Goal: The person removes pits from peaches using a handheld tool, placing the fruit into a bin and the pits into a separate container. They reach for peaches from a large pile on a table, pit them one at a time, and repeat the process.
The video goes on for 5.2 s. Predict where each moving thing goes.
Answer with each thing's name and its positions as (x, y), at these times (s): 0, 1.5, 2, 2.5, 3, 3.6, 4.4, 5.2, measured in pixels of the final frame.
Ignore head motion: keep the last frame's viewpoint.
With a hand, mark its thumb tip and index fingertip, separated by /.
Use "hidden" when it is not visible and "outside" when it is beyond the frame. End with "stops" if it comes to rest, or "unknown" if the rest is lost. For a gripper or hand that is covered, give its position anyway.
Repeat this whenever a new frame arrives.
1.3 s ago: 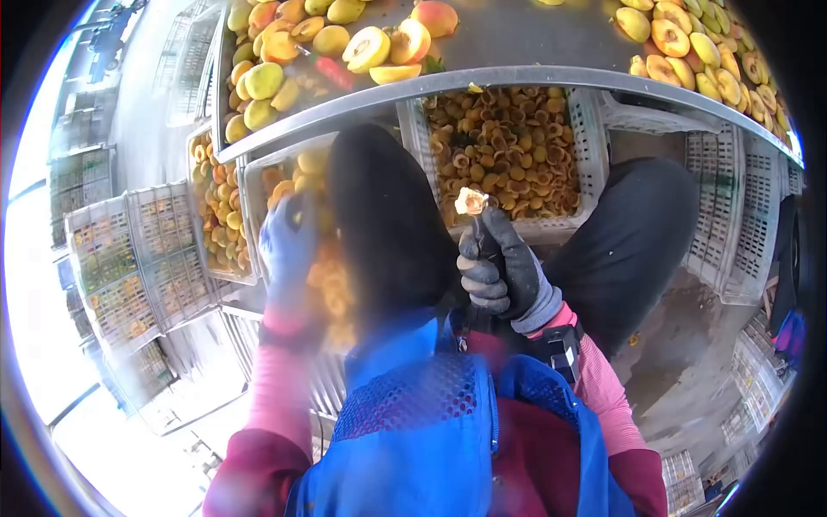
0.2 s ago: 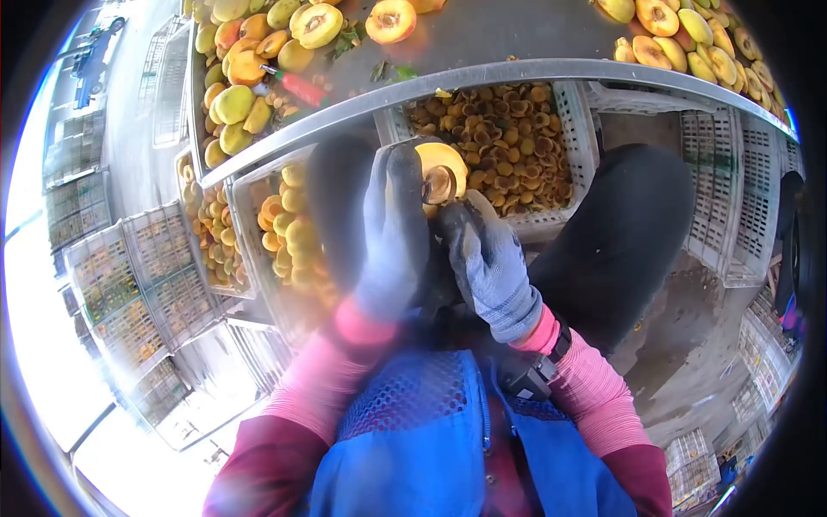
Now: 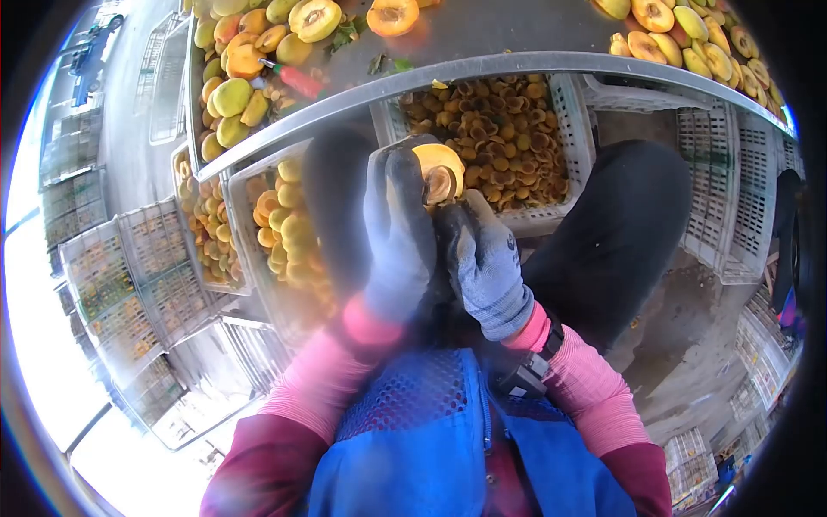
metal pitting tool with dark handle: (448, 215) (447, 268) (492, 239) (481, 200) (519, 137) (489, 178) (464, 237) (473, 234)
yellow peach half: (437, 173) (442, 228) (355, 223) hidden hidden hidden hidden hidden
orange peach half: (392, 16) (392, 16) (392, 16) (392, 16) (478, 135) (453, 232) (457, 197) (476, 198)
peach pit: (438, 184) (434, 236) (470, 210) hidden hidden hidden hidden hidden
left hand: (407, 164)/(422, 150) (437, 203)/(470, 200) (341, 216)/(333, 193) (371, 40)/(338, 34) (457, 172)/(466, 92) (452, 198)/(456, 179) (435, 214)/(419, 170) (453, 188)/(455, 159)
right hand: (448, 232)/(464, 193) (461, 231)/(442, 286) (503, 205)/(493, 243) (497, 184)/(475, 214) (525, 144)/(488, 175) (477, 218)/(468, 184) (463, 258)/(470, 216) (456, 270)/(462, 236)

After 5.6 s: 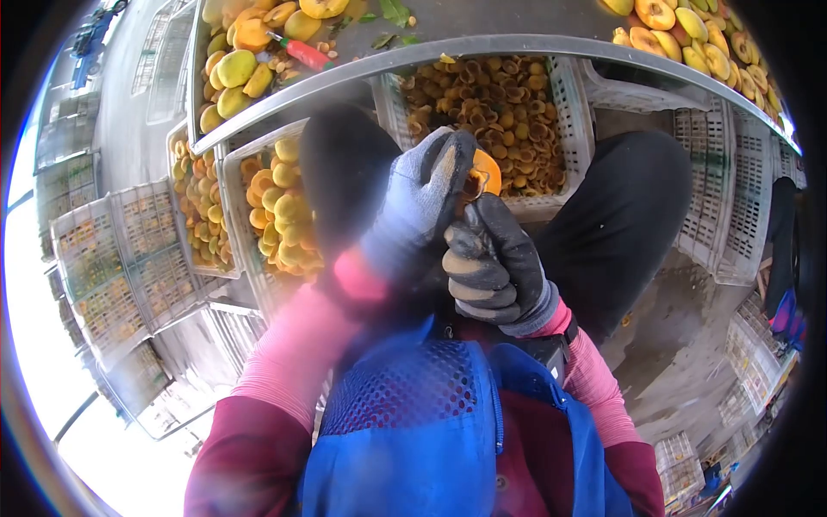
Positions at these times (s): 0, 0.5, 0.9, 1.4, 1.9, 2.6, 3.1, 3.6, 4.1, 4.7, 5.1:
metal pitting tool with dark handle: (473, 217) (479, 196) (473, 204) (483, 212) (464, 216) (555, 25) (567, 20) (574, 28) (589, 39) (618, 35) (595, 118)
golden peach half: hidden hidden hidden hidden hidden hidden hidden hidden hidden (618, 30) (496, 141)
left hand: (478, 161)/(472, 159) (256, 241)/(259, 230) (278, 235)/(259, 224) (287, 259)/(272, 246) (332, 291)/(318, 274) unknown
right hand: (489, 196)/(472, 243) (487, 174)/(471, 205) (479, 174)/(466, 205) (485, 182)/(475, 208) (466, 183)/(460, 213) (560, 31)/(545, 39) (579, 22)/(558, 36) (584, 31)/(560, 36) (593, 37)/(572, 49) (625, 86)/(593, 60) (548, 144)/(538, 113)

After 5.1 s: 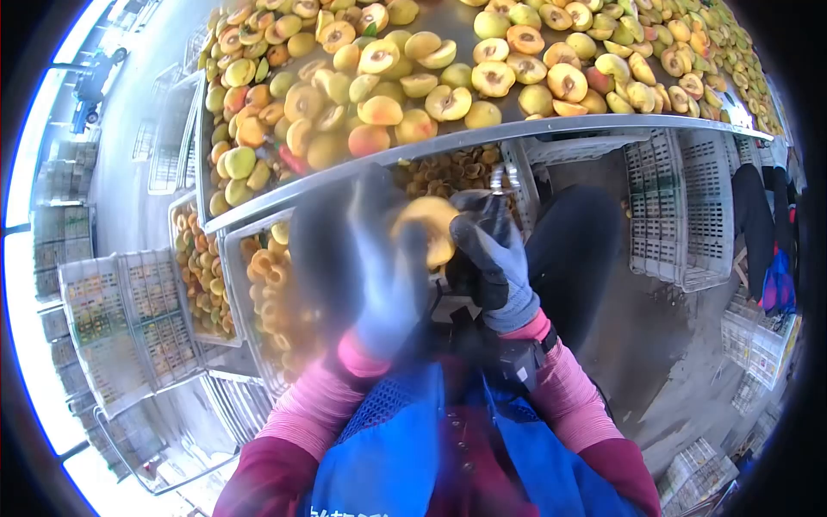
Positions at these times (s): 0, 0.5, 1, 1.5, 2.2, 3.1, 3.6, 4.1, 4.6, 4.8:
metal pitting tool with dark handle: (496, 200) (462, 238) (427, 286) (431, 289) (421, 310) (428, 285) (451, 251) (417, 246) (421, 279) (421, 279)
golden peach half: (426, 231) (413, 261) (414, 256) (424, 253) (417, 273) hidden hidden hidden hidden hidden
red-blushed peach half: (368, 141) (368, 141) (368, 141) (368, 141) (368, 141) (368, 141) (374, 128) (411, 219) (416, 250) (417, 252)
left hand: (410, 220)/(381, 174) (409, 249)/(423, 242) (403, 255)/(399, 236) (416, 244)/(425, 233) (414, 273)/(415, 255) (280, 307)/(263, 294) (388, 136)/(357, 129) (385, 201)/(403, 188) (401, 233)/(419, 225) (398, 234)/(419, 226)
right hand: (461, 227)/(459, 205) (439, 271)/(436, 239) (426, 299)/(436, 280) (446, 272)/(425, 319) (434, 290)/(417, 328) (442, 269)/(425, 303) (462, 234)/(439, 264) (424, 260)/(427, 227) (417, 291)/(425, 264) (419, 296)/(416, 279)

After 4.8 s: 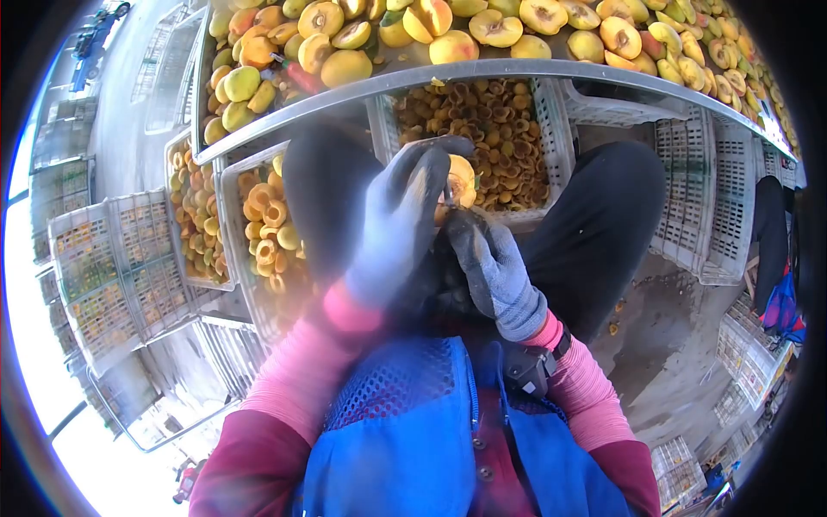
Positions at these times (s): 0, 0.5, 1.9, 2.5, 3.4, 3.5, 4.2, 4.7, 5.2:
metal pitting tool with dark handle: (452, 217) (451, 239) (484, 159) (443, 180) (454, 194) (455, 193) (448, 221) (442, 229) (453, 225)
large orange peach half: (346, 69) (346, 69) (350, 33) (431, 136) (451, 156) (450, 157) (440, 184) (441, 191) (455, 183)
peach pit: hidden hidden hidden (439, 146) hidden hidden hidden hidden (445, 197)
left hand: (436, 154)/(459, 150) (451, 174)/(461, 172) (369, 42)/(358, 27) (429, 140)/(406, 91) (452, 138)/(456, 130) (451, 139)/(453, 129) (444, 175)/(451, 157) (442, 185)/(452, 169) (447, 166)/(462, 154)
right hand: (449, 238)/(445, 218) (473, 213)/(450, 271) (495, 151)/(471, 184) (444, 205)/(450, 165) (450, 216)/(442, 191) (446, 226)/(440, 203) (462, 199)/(443, 247) (460, 205)/(438, 250) (469, 203)/(452, 247)

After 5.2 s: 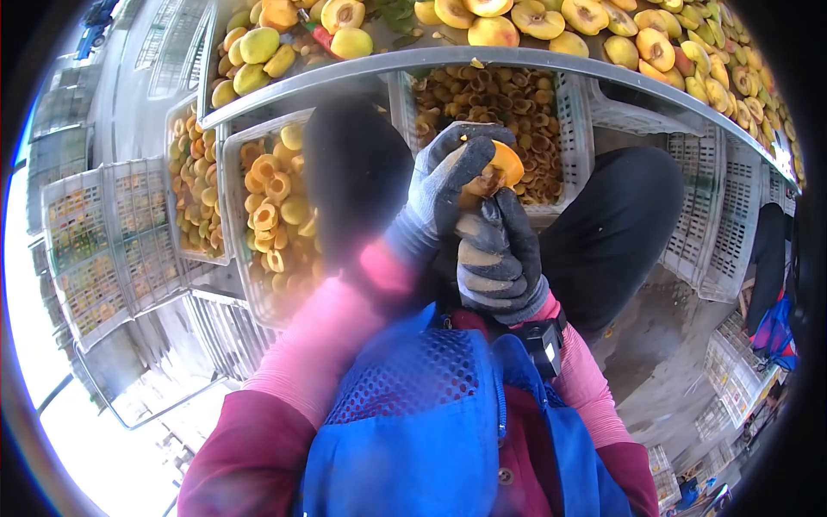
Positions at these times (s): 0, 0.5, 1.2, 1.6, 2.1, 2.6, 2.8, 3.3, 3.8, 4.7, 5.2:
metal pitting tool with dark handle: (490, 213) (495, 222) (514, 238) (490, 207) (470, 178) (509, 123) (467, 113) (489, 125) (464, 181) (483, 195) (478, 217)
large orange peach half: (495, 169) (499, 179) (440, 158) (287, 214) hidden hidden hidden hidden hidden hidden hidden
small yellow-green peach half: (351, 43) (351, 43) (351, 43) (351, 43) (351, 43) (389, 25) (446, 74) (450, 127) (452, 139) (471, 153) (478, 180)
peach pit: (485, 182) (487, 192) (517, 202) hidden hidden hidden hidden hidden hidden hidden hidden
peach pit: hidden hidden hidden hidden hidden hidden (458, 72) (458, 112) (457, 148) (466, 174) (471, 189)
left hand: (492, 150)/(504, 139) (498, 164)/(515, 150) (427, 136)/(455, 133) (282, 204)/(279, 185) (331, 61)/(307, 59) (385, 4)/outside (442, 55)/(466, 43) (449, 121)/(454, 114) (422, 119)/(454, 124) (483, 140)/(496, 131) (480, 154)/(503, 179)
right hand: (505, 192)/(489, 235) (509, 203)/(497, 252) (532, 211)/(507, 259) (505, 189)/(484, 223) (487, 165)/(458, 202) (515, 124)/(488, 155) (464, 128)/(447, 127) (465, 149)/(477, 139) (465, 192)/(468, 176) (494, 185)/(473, 234) (493, 200)/(474, 242)

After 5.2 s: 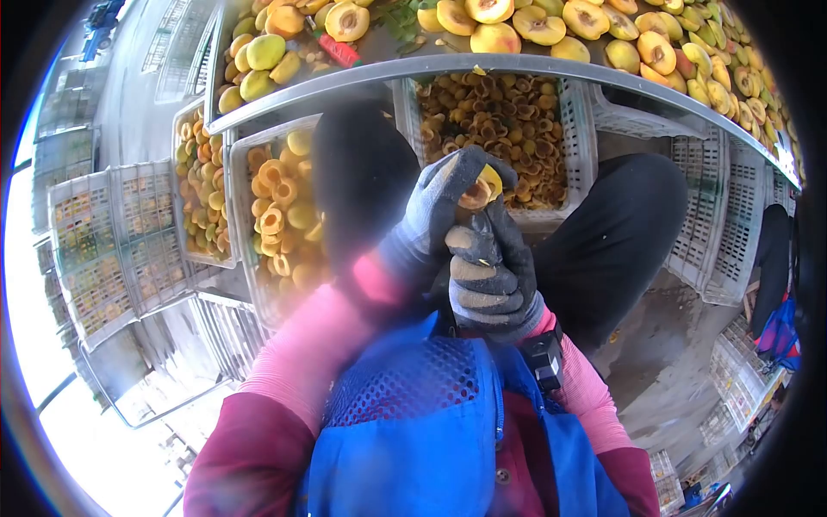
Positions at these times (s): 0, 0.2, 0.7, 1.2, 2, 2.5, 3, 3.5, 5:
metal pitting tool with dark handle: (479, 222) (497, 211) (481, 182) (521, 114) (471, 200) (483, 201) (480, 221) (486, 222) (497, 167)
small yellow-green peach half: (479, 186) (416, 179) hidden hidden hidden hidden hidden hidden hidden
yellow-orange peach half: (346, 21) (346, 21) (346, 21) (466, 108) (457, 160) (478, 161) (467, 174) (488, 183) hidden
yellow peach half: (455, 17) (455, 17) (455, 17) (455, 17) (455, 17) (455, 17) (455, 17) (455, 17) (422, 30)
peach pit: (473, 195) (494, 172) (468, 153) hidden hidden hidden hidden hidden hidden
peach pit: hidden hidden hidden hidden (472, 171) (475, 183) (477, 195) (483, 193) (493, 136)
left hand: (481, 161)/(504, 185) (436, 189)/(415, 152) (334, 37)/(310, 39) (463, 109)/(462, 68) (447, 145)/(450, 125) (474, 147)/(487, 147) (478, 160)/(487, 157) (483, 169)/(499, 166) (425, 40)/(416, 9)
right hand: (494, 206)/(475, 247) (513, 192)/(493, 234) (489, 169)/(472, 184) (503, 121)/(491, 126) (470, 229)/(482, 186) (484, 220)/(477, 194) (498, 201)/(468, 252) (499, 204)/(484, 247) (513, 153)/(485, 187)

